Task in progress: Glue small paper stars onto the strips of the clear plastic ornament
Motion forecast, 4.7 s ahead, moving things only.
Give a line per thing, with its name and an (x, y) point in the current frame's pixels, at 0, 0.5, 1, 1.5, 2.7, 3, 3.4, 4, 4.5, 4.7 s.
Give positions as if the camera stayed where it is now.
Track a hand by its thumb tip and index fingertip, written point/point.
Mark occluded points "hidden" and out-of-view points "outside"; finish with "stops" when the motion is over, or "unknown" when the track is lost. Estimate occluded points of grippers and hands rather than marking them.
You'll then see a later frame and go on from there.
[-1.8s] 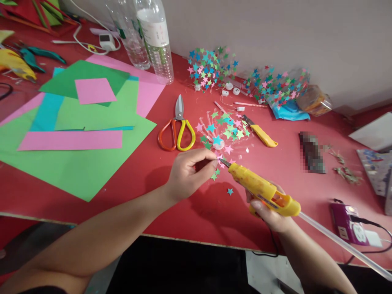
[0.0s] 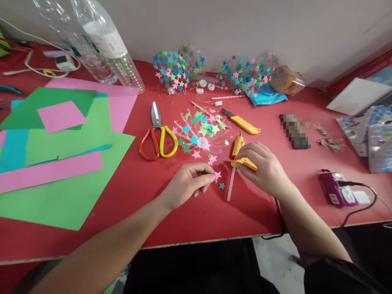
yellow hot glue gun: (240, 155) (239, 147) stops
clear plastic strip ornament with stars: (202, 134) (202, 134) (202, 134) (201, 135) (203, 139) (202, 139) (202, 142) stops
left hand: (215, 176)/(213, 184) (215, 176)/(213, 183) (217, 178)/(218, 180) (213, 179)/(218, 158) (209, 170)/(213, 162) (209, 169)/(211, 167) (210, 171)/(214, 170) (212, 174)/(217, 173) stops
right hand: (238, 164)/(236, 161) (224, 177)/(220, 176) (226, 177)/(222, 178) (232, 161)/(232, 164) (225, 172)/(222, 173) (223, 175)/(220, 178) (223, 174)/(220, 177) (225, 172)/(223, 175) (223, 171)/(222, 174) (221, 171)/(222, 174)

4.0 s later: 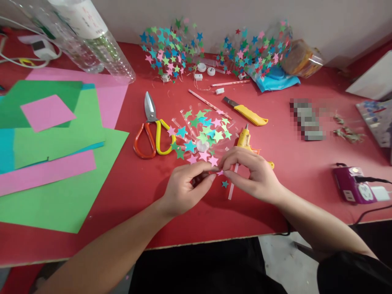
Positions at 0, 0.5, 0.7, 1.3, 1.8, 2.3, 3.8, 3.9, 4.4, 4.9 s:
left hand: (214, 174)/(219, 172) (213, 176)/(219, 173) (216, 176)/(219, 173) (217, 173)/(215, 177) (215, 169)/(212, 175) (216, 169)/(210, 175) (216, 171)/(214, 174) (215, 170)/(213, 174) (214, 171)/(218, 172) (193, 171)/(200, 167)
right hand: (228, 172)/(226, 176) (226, 171)/(225, 174) (224, 171)/(225, 175) (223, 172)/(222, 176) (223, 171)/(221, 175) (223, 172)/(222, 176) (222, 168)/(223, 170) (221, 170)/(221, 170) (223, 168)/(223, 173) (234, 162)/(230, 160)

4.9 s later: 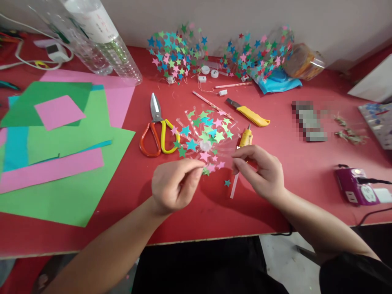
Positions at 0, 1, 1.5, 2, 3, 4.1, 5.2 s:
clear plastic strip ornament with stars: (204, 137) (203, 138) (203, 138) (197, 135) (196, 130) (198, 129) (200, 127)
left hand: (198, 168)/(204, 165) (147, 122)/(156, 146) (173, 124)/(174, 128) (171, 123)/(179, 126) (190, 148)/(194, 114) (190, 150)/(193, 123) (210, 164)/(215, 128)
right hand: (237, 160)/(233, 159) (250, 143)/(244, 140) (238, 132)/(241, 109) (219, 129)/(222, 115) (213, 151)/(210, 121) (213, 160)/(211, 139) (228, 138)/(221, 127)

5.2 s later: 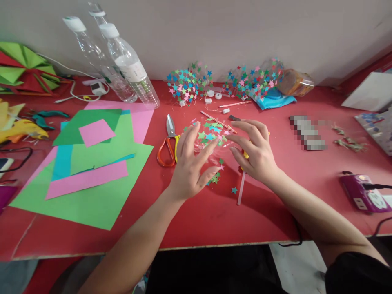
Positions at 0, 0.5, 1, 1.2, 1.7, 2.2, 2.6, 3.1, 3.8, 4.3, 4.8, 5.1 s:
left hand: (219, 170)/(221, 141) (217, 167)/(218, 141) (223, 169)/(225, 141) (224, 168)/(224, 142) (222, 165)/(221, 140) (219, 164)/(224, 151) (218, 164)/(222, 151) (218, 164)/(222, 151) (216, 164)/(220, 151) (215, 163)/(217, 146) (196, 153)/(197, 142) (179, 139)/(178, 127)
right hand: (232, 149)/(226, 140) (233, 148)/(231, 145) (231, 151)/(224, 144) (231, 150)/(225, 143) (230, 152)/(223, 147) (228, 153)/(221, 146) (229, 152)/(221, 145) (224, 154)/(217, 143) (226, 154)/(221, 147) (227, 159)/(220, 153) (237, 154)/(228, 144) (234, 146)/(237, 137)

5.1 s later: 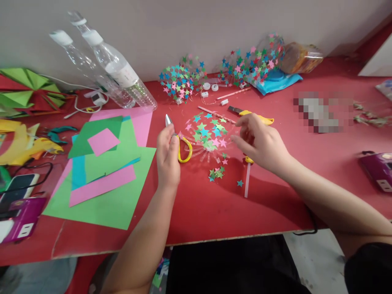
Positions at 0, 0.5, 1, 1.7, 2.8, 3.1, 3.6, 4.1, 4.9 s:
small blue paper star: (240, 183) (240, 183) (240, 183) (240, 183) (240, 183) (238, 179) (234, 174) (233, 171) (233, 170)
left hand: (175, 138)/(174, 126) (177, 136)/(179, 132) (175, 135)/(190, 140) (182, 132)/(194, 141) (228, 176)/(229, 179) (229, 176)/(230, 180) (227, 174)/(228, 177) (226, 172)/(227, 175) (230, 172)/(228, 175)
right hand: (233, 138)/(236, 129) (229, 142)/(238, 132) (229, 135)/(239, 127) (227, 136)/(229, 120) (243, 184)/(241, 186) (239, 184)/(241, 186) (236, 170)/(239, 174) (237, 169)/(242, 174) (237, 166)/(234, 171)

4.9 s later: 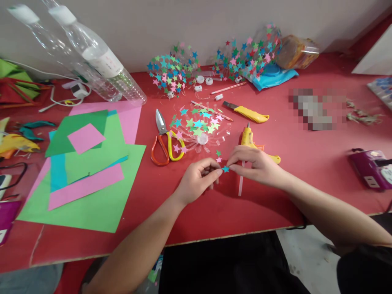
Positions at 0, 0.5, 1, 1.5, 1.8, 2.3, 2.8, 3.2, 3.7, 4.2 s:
yellow hot glue gun: (249, 142) (249, 142) (246, 146) (247, 177) (245, 175) (244, 174) (244, 174) (243, 177) (263, 136) (241, 145)
small blue paper star: (226, 169) (223, 172) (207, 160) (202, 156) (199, 154) (199, 155) (198, 155) (198, 155) (194, 157) (212, 162)
left hand: (223, 171)/(221, 174) (220, 173)/(220, 179) (203, 164)/(206, 173) (199, 161)/(202, 166) (198, 159)/(200, 167) (198, 159)/(200, 168) unknown
right hand: (230, 166)/(228, 170) (236, 166)/(228, 167) (260, 157)/(255, 151) (239, 186)/(238, 175) (239, 190)/(240, 185) (236, 184)/(245, 186) (236, 184)/(245, 186) (236, 185)/(244, 184) (262, 150)/(263, 144) (246, 150)/(246, 146)

